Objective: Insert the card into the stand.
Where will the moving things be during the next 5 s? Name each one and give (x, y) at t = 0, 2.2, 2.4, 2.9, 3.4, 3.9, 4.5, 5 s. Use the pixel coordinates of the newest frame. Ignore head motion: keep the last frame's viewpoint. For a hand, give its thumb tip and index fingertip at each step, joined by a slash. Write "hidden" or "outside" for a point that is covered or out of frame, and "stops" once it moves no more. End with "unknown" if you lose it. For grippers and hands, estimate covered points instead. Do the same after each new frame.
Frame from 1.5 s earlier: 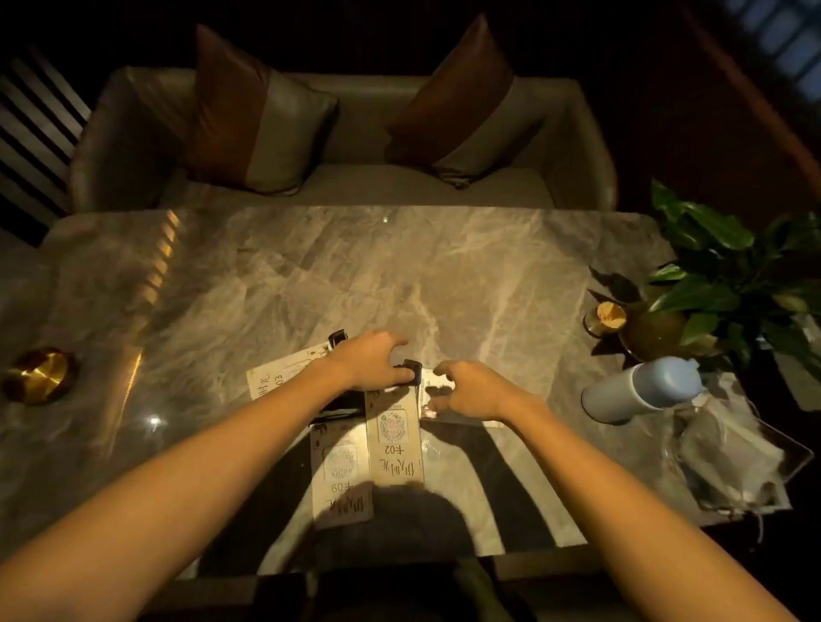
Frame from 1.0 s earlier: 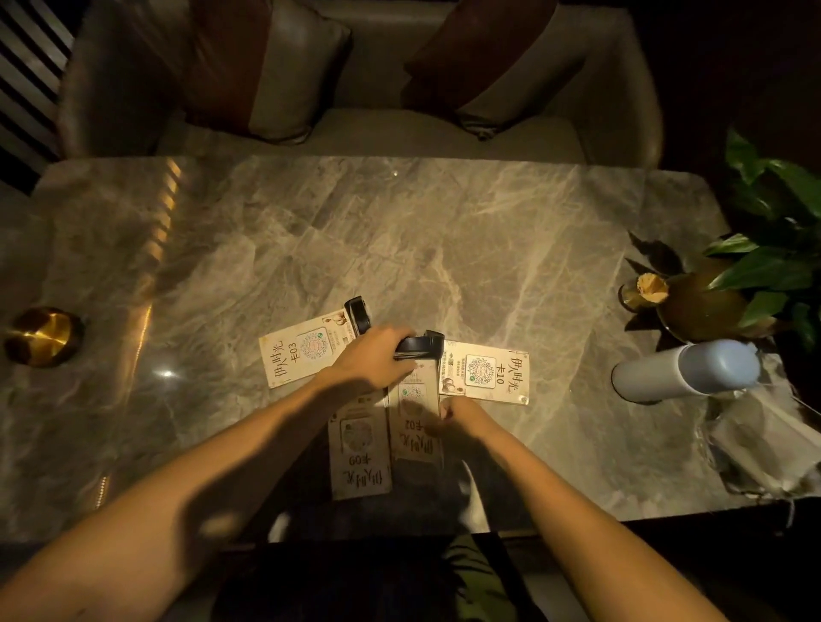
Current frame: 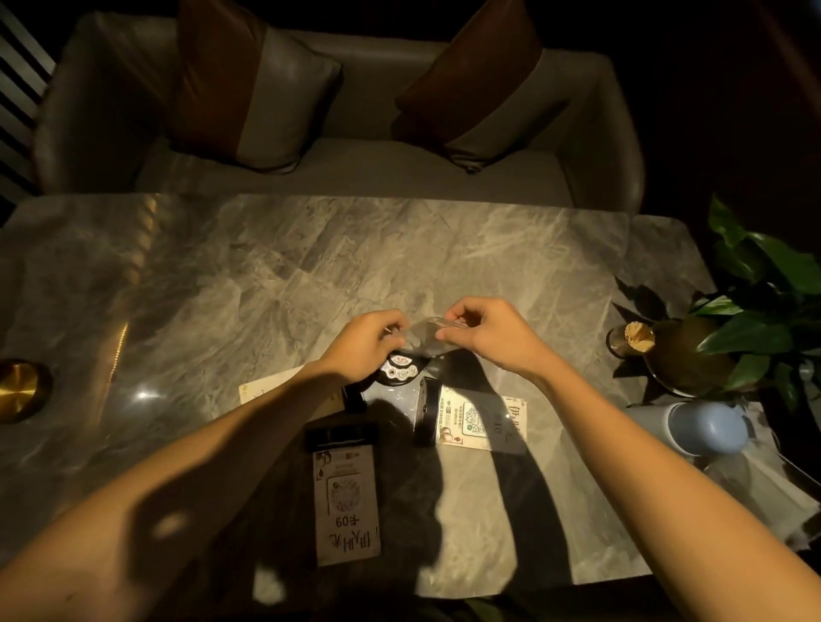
acrylic table sign 02 with black base: (413, 349) (418, 311) stops
acrylic table sign 10 with black base: (473, 419) (482, 413) (485, 386) (471, 365) (463, 380) stops
acrylic table sign 09 with black base: (345, 495) (345, 495) (345, 495) (345, 495) (345, 495) (345, 495) (344, 505) (360, 484)
left hand: (404, 336)/(407, 335) (474, 390)/(472, 388) (465, 370)/(464, 368) (444, 356)/(444, 357) (441, 375)/(439, 367) (340, 430)/(330, 417) (329, 501)/(321, 507) (349, 487)/(344, 494)
right hand: (441, 333)/(447, 329) (500, 421)/(501, 421) (506, 396)/(511, 396) (499, 360)/(503, 361) (490, 386)/(494, 379) (409, 469)/(413, 455) (359, 516)/(371, 518) (395, 490)/(385, 463)

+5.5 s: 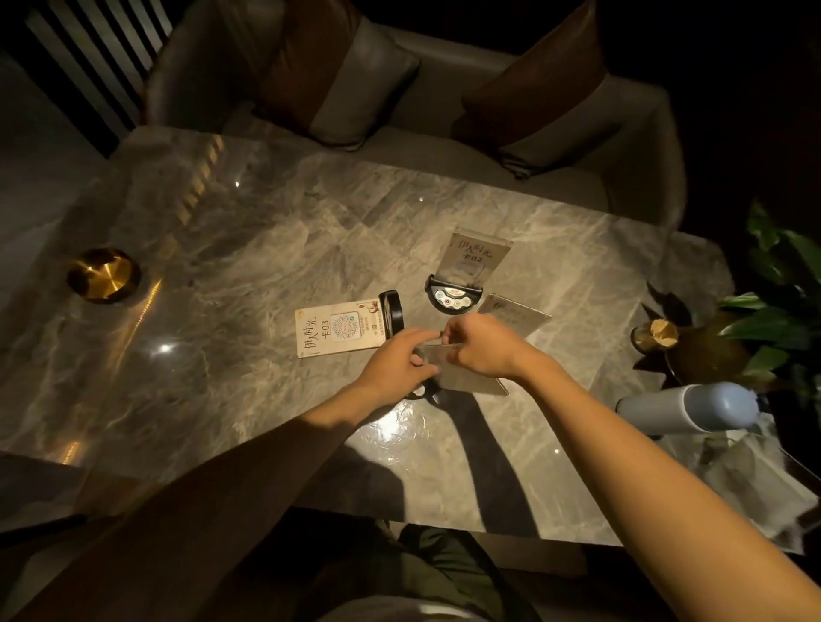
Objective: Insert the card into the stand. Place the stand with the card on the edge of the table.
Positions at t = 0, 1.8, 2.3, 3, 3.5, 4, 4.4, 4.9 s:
acrylic table sign 09 with black base: (452, 372) (441, 350) stops
acrylic table sign 03 with black base: (349, 326) (348, 328) (347, 332) (361, 289) (374, 277) (381, 284) (382, 278) (368, 274)
left hand: (435, 371)/(442, 340) (338, 314)/(318, 299) unknown
right hand: (448, 358)/(446, 351) (351, 285)/(346, 252) (344, 330)/(340, 299) (361, 268)/(363, 257) (384, 264)/(379, 251) (392, 275)/(388, 268) (394, 263)/(401, 245) (486, 252)/(504, 214)

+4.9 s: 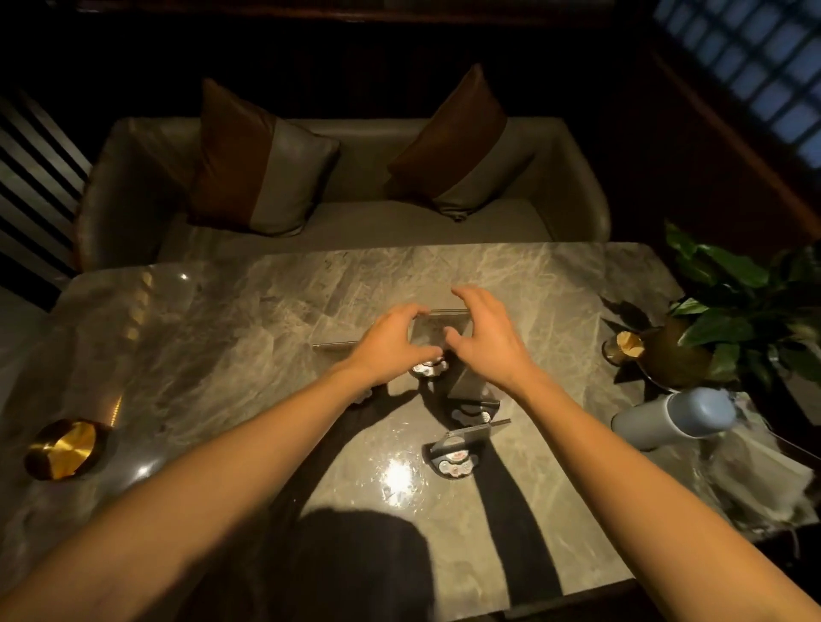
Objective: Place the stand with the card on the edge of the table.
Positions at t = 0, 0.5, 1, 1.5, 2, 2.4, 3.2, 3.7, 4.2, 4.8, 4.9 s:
acrylic table sign 10 with black base: (471, 396) (489, 393) (490, 393) (516, 347) (610, 259) (670, 199) (668, 220) (659, 224) (672, 216) stops
left hand: (444, 351)/(434, 312) (479, 381)/(481, 371) (475, 381)/(471, 383) (501, 324)/(501, 318) (590, 243)/(594, 238) (650, 186)/(649, 183) (648, 218)/(652, 215) (641, 224)/(640, 220) (659, 209)/(636, 208) (596, 190)/(552, 166) (576, 202)/(530, 172)
right hand: (452, 333)/(458, 291) (497, 371)/(495, 352) (498, 384)/(495, 379) (535, 333)/(529, 323) (637, 233)/(629, 224) (701, 180)/(695, 175) (692, 206)/(689, 203) (686, 212)/(685, 210) (697, 213)/(699, 206) (594, 202)/(602, 156) (572, 216)/(581, 164)

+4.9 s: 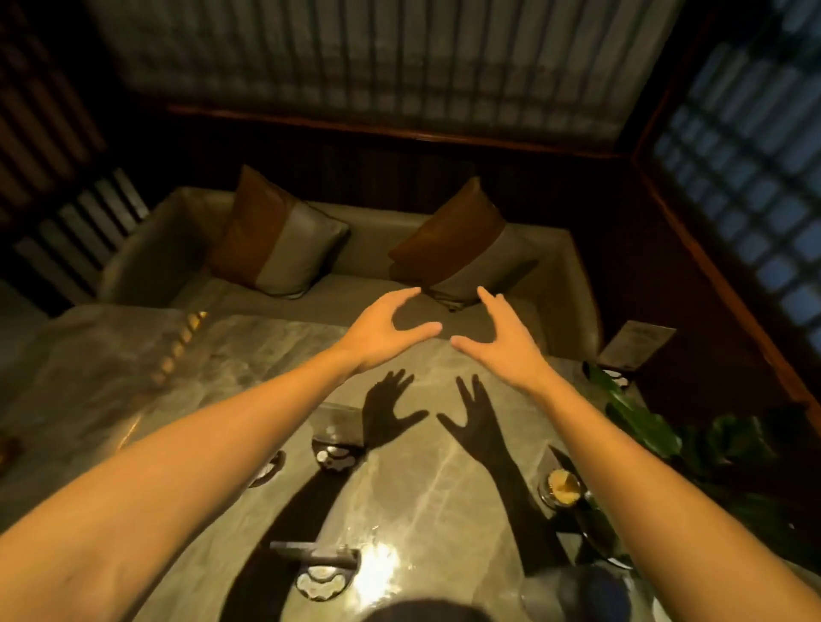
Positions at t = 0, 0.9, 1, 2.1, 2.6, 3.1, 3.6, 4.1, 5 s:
acrylic table sign 02 with black base: (337, 436) (313, 434) (319, 433) (520, 333) (566, 336) (570, 343) (566, 349) (564, 353) (580, 348)
left hand: (442, 323)/(420, 285) (315, 426)/(318, 414) (317, 418)/(320, 412) (505, 319)/(506, 317) (551, 320)/(551, 317) (561, 327)/(559, 326) (562, 331)/(562, 329) (564, 332)/(562, 329) (414, 328)/(398, 303)
right hand: (449, 335)/(479, 285) (351, 438)/(351, 421) (354, 427)/(352, 420) (550, 320)/(549, 318) (594, 315)/(592, 314) (604, 320)/(599, 318) (607, 325)/(602, 324) (609, 326)/(602, 325) (431, 342)/(443, 295)

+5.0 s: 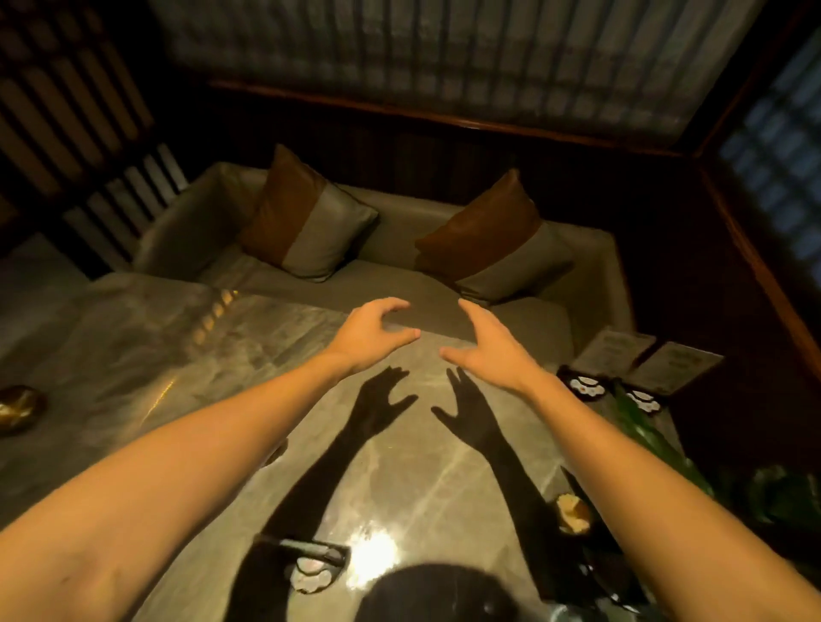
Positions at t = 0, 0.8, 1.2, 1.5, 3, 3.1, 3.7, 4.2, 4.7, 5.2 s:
acrylic table sign 09 with black base: (308, 560) (308, 560) (308, 560) (308, 560) (308, 560) (308, 560) (308, 560) (308, 560) (304, 552) (361, 463)
acrylic table sign 03 with black base: (275, 453) (238, 429) (275, 435) (354, 397) (532, 348) stops
left hand: (422, 331)/(409, 302) (202, 433)/(200, 395) (239, 408)/(237, 410) (341, 370)/(337, 370) (519, 325)/(517, 320) (512, 323)/(509, 317) (385, 396)/(374, 369) (243, 533)/(258, 498) (275, 546)/(274, 545) (341, 439)/(339, 440)
right hand: (438, 347)/(459, 297) (230, 440)/(236, 421) (289, 401)/(282, 410) (386, 372)/(384, 379) (562, 331)/(561, 323) (558, 330)/(559, 317) (397, 412)/(414, 362) (323, 572)/(329, 500) (329, 552)/(330, 550) (388, 451)/(385, 451)

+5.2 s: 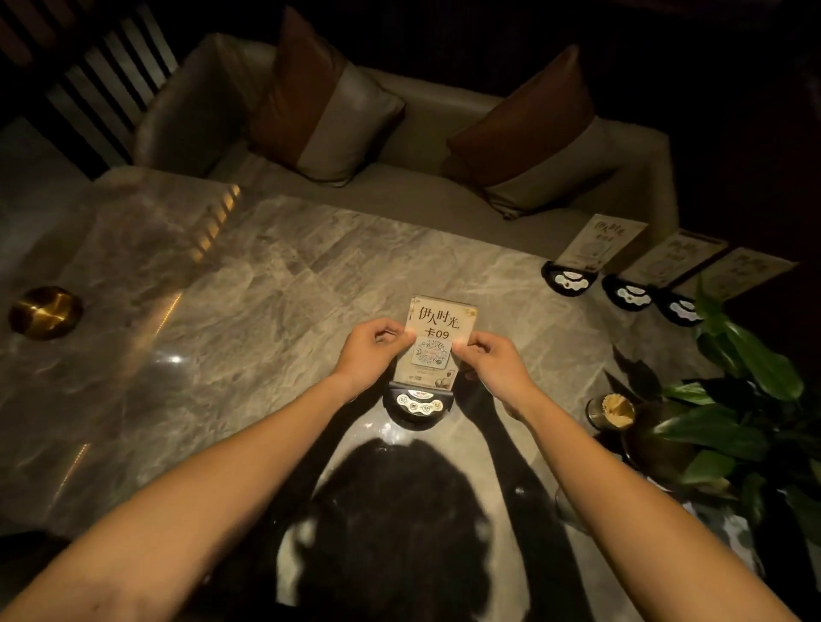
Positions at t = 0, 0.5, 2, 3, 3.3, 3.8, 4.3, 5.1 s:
acrylic table sign 02 with black base: (663, 268) (663, 268) (663, 268) (665, 269) (670, 268) (689, 260) (678, 259) (678, 260)
acrylic table sign 10 with black base: (727, 282) (727, 282) (727, 282) (737, 277) (749, 272) (797, 249) stops
acrylic table sign 09 with black base: (430, 359) (491, 247) (544, 228) (583, 217) stops
acrylic table sign 03 with black base: (591, 253) (591, 253) (591, 253) (591, 253) (591, 253) (591, 253) (606, 253) (612, 254)
left hand: (412, 336)/(408, 337) (476, 226)/(475, 231) (529, 221)/(522, 215) (700, 254)/(697, 244) (701, 250)/(695, 247) (681, 245)/(677, 215) (622, 231)/(618, 232) (630, 232)/(630, 235)
right hand: (457, 349)/(453, 348) (517, 236)/(515, 223) (571, 221)/(572, 215) (772, 272)/(761, 264) (769, 264)/(756, 263) (737, 242)/(736, 209) (698, 249)/(685, 244) (697, 248)/(685, 243)

